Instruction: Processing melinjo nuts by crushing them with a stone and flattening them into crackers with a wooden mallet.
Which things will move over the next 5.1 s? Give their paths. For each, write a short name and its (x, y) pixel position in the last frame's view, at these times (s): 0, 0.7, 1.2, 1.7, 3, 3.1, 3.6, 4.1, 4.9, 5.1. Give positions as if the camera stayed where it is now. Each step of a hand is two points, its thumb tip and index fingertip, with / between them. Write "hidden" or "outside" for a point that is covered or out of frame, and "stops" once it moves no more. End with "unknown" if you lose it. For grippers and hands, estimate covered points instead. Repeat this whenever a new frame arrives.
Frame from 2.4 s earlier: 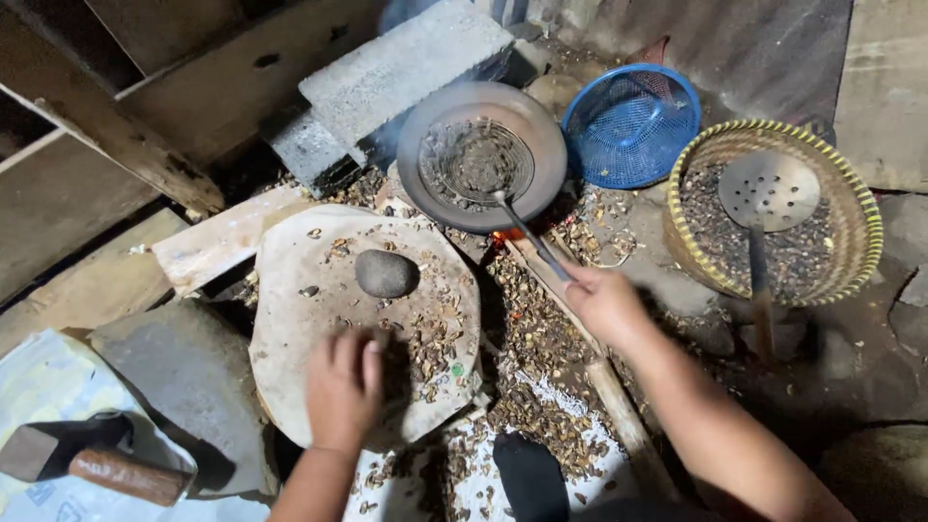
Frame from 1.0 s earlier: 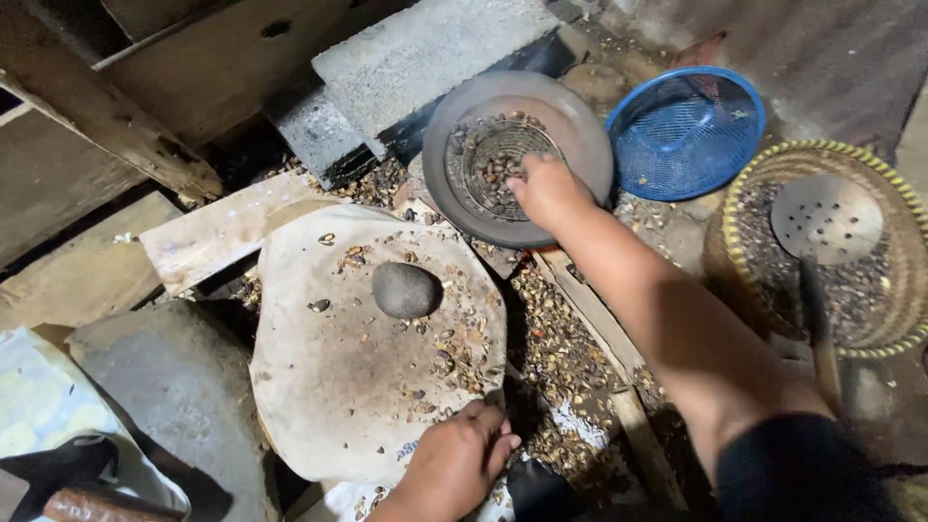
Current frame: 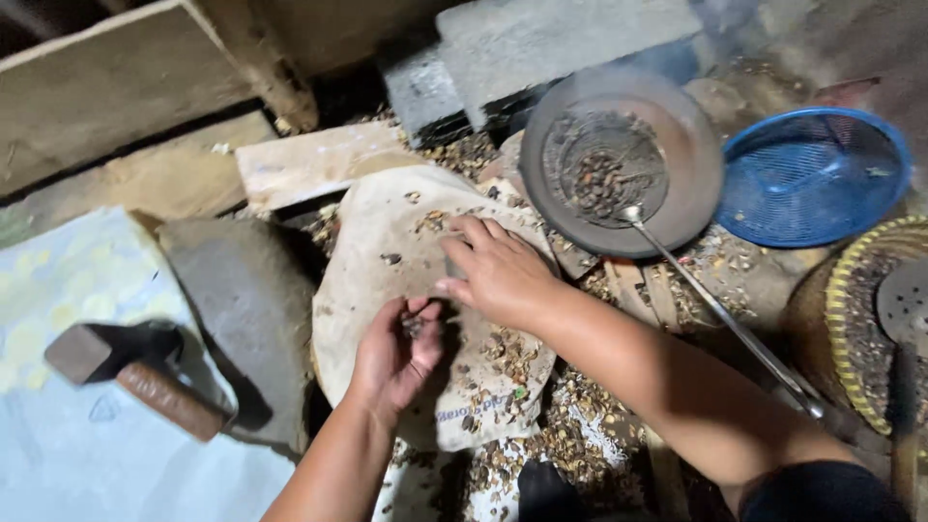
round grey stone: (461, 264) (492, 310) (471, 317) (436, 330) (421, 335) (426, 336) (417, 320) (398, 337) (397, 324) (391, 341)
handful of melinjo nuts: (413, 323) (426, 332) (401, 341) (405, 335) (390, 353) (406, 348) (409, 366) stops
left hand: (399, 293)/(424, 294) (446, 335)/(436, 328) (411, 345)/(405, 328) (412, 342)/(408, 322) (391, 341)/(386, 334) (401, 339)/(391, 335) (379, 346)/(373, 331) (385, 354)/(374, 334) (387, 344)/(378, 336) (375, 353)/(370, 332)
right hand: (450, 289)/(444, 246) (479, 337)/(478, 295) (456, 336)/(455, 296) (433, 352)/(416, 320) (417, 343)/(402, 314) (421, 349)/(403, 316) (410, 344)/(406, 301) (393, 356)/(377, 322) (393, 352)/(378, 311) (389, 359)/(378, 325)

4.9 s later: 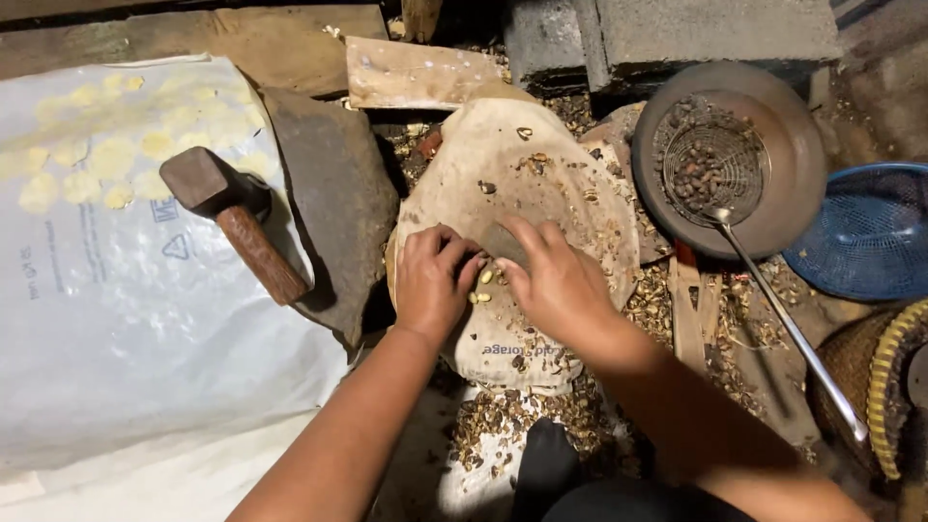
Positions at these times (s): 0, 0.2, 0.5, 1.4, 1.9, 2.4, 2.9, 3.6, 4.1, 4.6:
round grey stone: (508, 244) (494, 258) (513, 247) (489, 252) (500, 246) (485, 234) (523, 186) (560, 191) stops
handful of melinjo nuts: (481, 289) (481, 289) (481, 289) (481, 289) (481, 289) (481, 289) (481, 289) (481, 289) (481, 289) (460, 255)
left hand: (480, 262)/(474, 250) (465, 266)/(469, 243) (466, 254)/(463, 245) (461, 257)/(451, 217) (446, 253)/(440, 213) (453, 255)/(442, 215) (456, 255)/(449, 220) (479, 256)/(485, 250) (470, 249)/(472, 245) (454, 231)/(467, 246)
right hand: (503, 269)/(499, 224) (495, 274)/(491, 238) (513, 269)/(510, 227) (493, 272)/(484, 233) (503, 264)/(493, 226) (487, 255)/(486, 211) (528, 220)/(505, 193) (519, 289)/(509, 278) (568, 280)/(558, 265) (502, 294)/(499, 291)

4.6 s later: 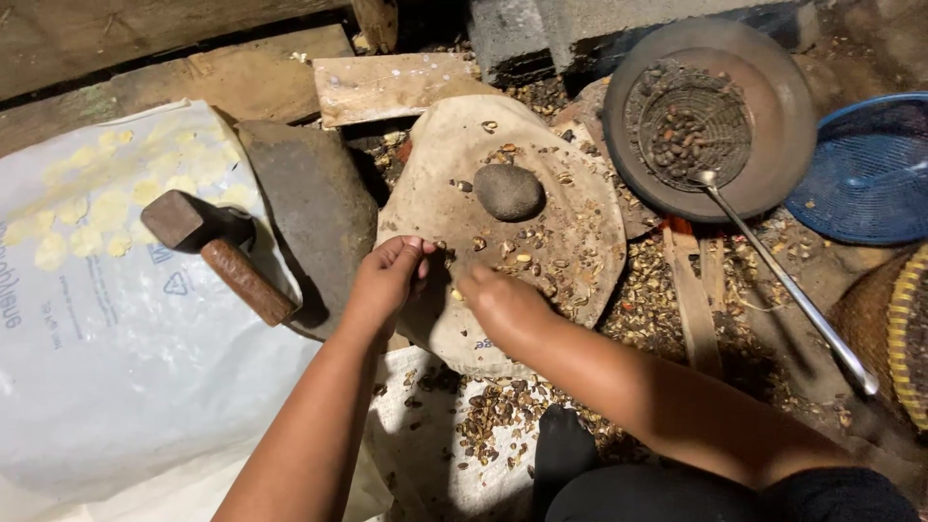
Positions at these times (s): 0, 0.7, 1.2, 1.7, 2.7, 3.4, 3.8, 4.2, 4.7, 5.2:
square-headed mallet with wooden handle: (216, 251) (216, 251) (216, 251) (208, 252) (190, 247) (153, 244) (145, 257) (123, 232) (35, 250) outside
handful of melinjo nuts: (420, 264) (452, 295) (438, 287) outside (156, 271) (144, 279) (133, 285) (124, 289) hidden hidden
left hand: (411, 241)/(426, 254) (460, 284)/(459, 282) (430, 264)/(456, 259) outside (164, 273)/(157, 265) (145, 279)/(141, 276) (139, 290)/(135, 281) (123, 294)/(117, 292) (128, 287)/(117, 283) (99, 282)/(43, 249)
right hand: (466, 295)/(464, 293) (529, 273)/(535, 268) (534, 279)/(531, 261) (228, 270)/(272, 226) (218, 270)/(256, 257) (183, 259)/(227, 246) (180, 275)/(218, 258) (164, 262)/(206, 241) (97, 274)/(134, 267) outside/(9, 246)

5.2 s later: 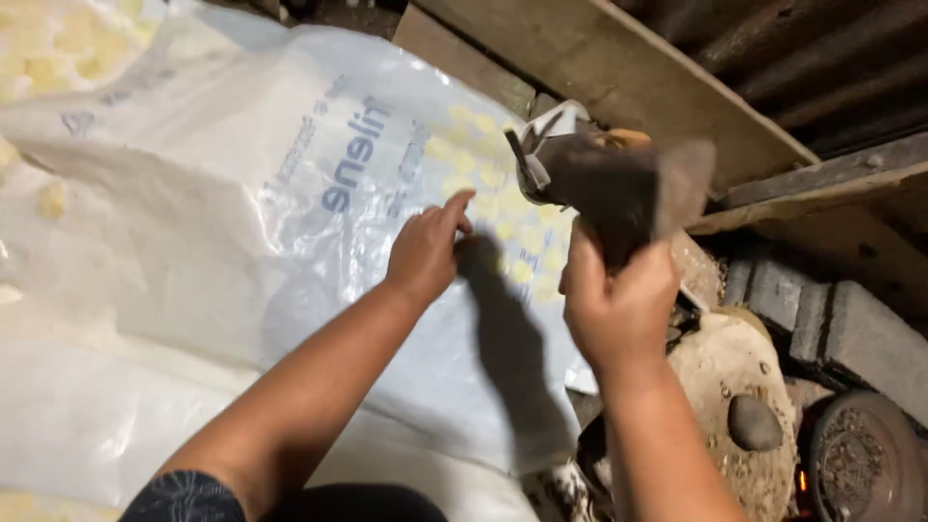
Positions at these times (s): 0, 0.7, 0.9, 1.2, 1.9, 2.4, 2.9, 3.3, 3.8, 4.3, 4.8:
square-headed mallet with wooden handle: (624, 196) (495, 251) (525, 201) (496, 238) (482, 213) (446, 214) (454, 211) (525, 210) (473, 222) (435, 238) (463, 268)
white printed plastic sheet: (348, 232) (348, 232) (348, 232) (348, 232) (348, 232) (348, 232) (348, 232) (348, 232) (348, 232) (348, 232) (372, 239)
left hand: (455, 249)/(466, 207) (418, 262)/(417, 256) (419, 260)/(417, 251) (424, 248)/(422, 245) (400, 234)/(411, 224) (396, 254)/(394, 230) (401, 268)/(412, 256) (404, 251)/(405, 212) (377, 247)/(374, 222) (371, 245)/(370, 221) (388, 256)/(381, 228)
right hand: (561, 246)/(575, 263) (495, 269)/(516, 272) (509, 238)/(540, 239) (486, 265)/(508, 269) (475, 242)/(499, 248) (444, 248)/(472, 244) (450, 240)/(476, 238) (490, 260)/(497, 274) (461, 263)/(483, 265) (438, 265)/(465, 262) (458, 303)/(483, 303)

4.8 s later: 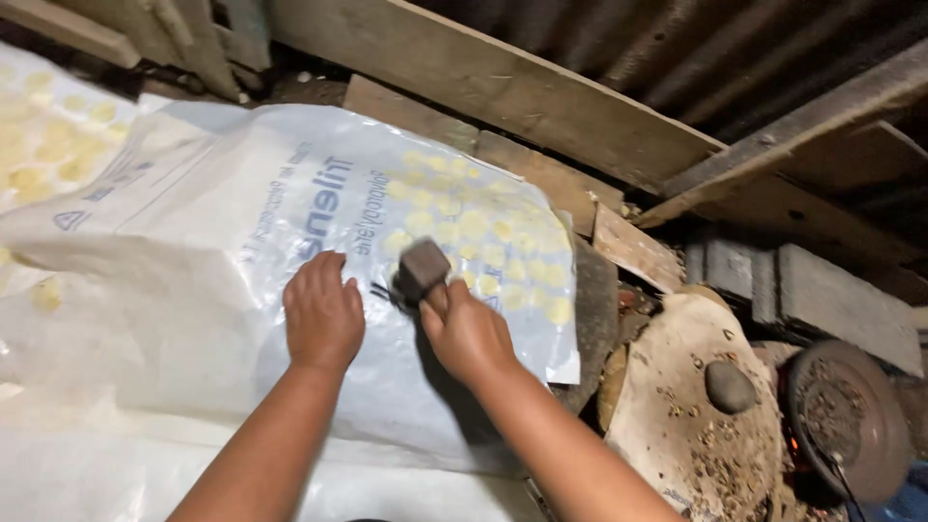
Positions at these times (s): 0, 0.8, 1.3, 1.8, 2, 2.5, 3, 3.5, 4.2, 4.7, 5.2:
round grey stone: (729, 387) (729, 387) (729, 387) (729, 387) (729, 387) (718, 415) (717, 490) (726, 484) (709, 474) (691, 463) (705, 456)
square-headed mallet with wooden handle: (425, 280) (536, 362) (532, 370) stops
white printed plastic sheet: (341, 268) (402, 267) (581, 346) stops
handful of melinjo nuts: hidden hidden hidden (809, 439) (807, 445) (702, 464) (703, 477) (714, 472) (705, 466) (706, 464) (716, 462)
left hand: (355, 281)/(345, 256) (369, 256)/(344, 218) unknown
right hand: (427, 313)/(451, 311) (517, 395)/(541, 380) (804, 451)/(807, 458) (799, 431)/(802, 435) (791, 436)/(792, 436) (743, 439)/(757, 404) (743, 511)/(748, 476) (741, 504)/(749, 473) (727, 490)/(728, 460) (714, 482)/(718, 454) (724, 467)/(730, 440)

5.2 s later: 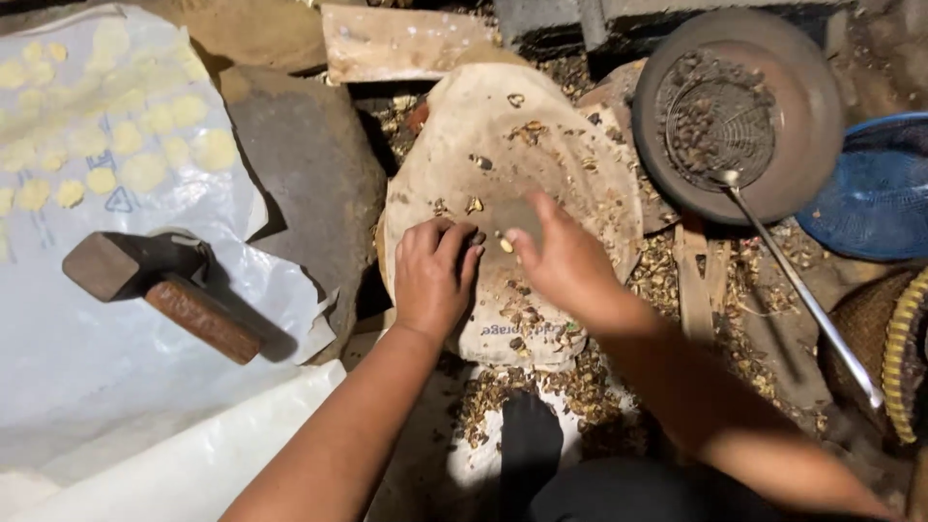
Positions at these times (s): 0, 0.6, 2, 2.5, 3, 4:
round grey stone: (522, 225) (489, 233) (483, 243) (491, 225) (472, 228) (515, 183)
left hand: (477, 249)/(470, 230) (466, 245)/(463, 231) (453, 244)/(449, 235) (429, 253)/(435, 233) (425, 248)/(424, 225) (449, 253)/(464, 241)
right hand: (513, 235)/(522, 194) (489, 262)/(487, 219) (487, 268)/(488, 225) (481, 241)/(486, 197) (469, 255)/(467, 213) (552, 244)/(551, 217)

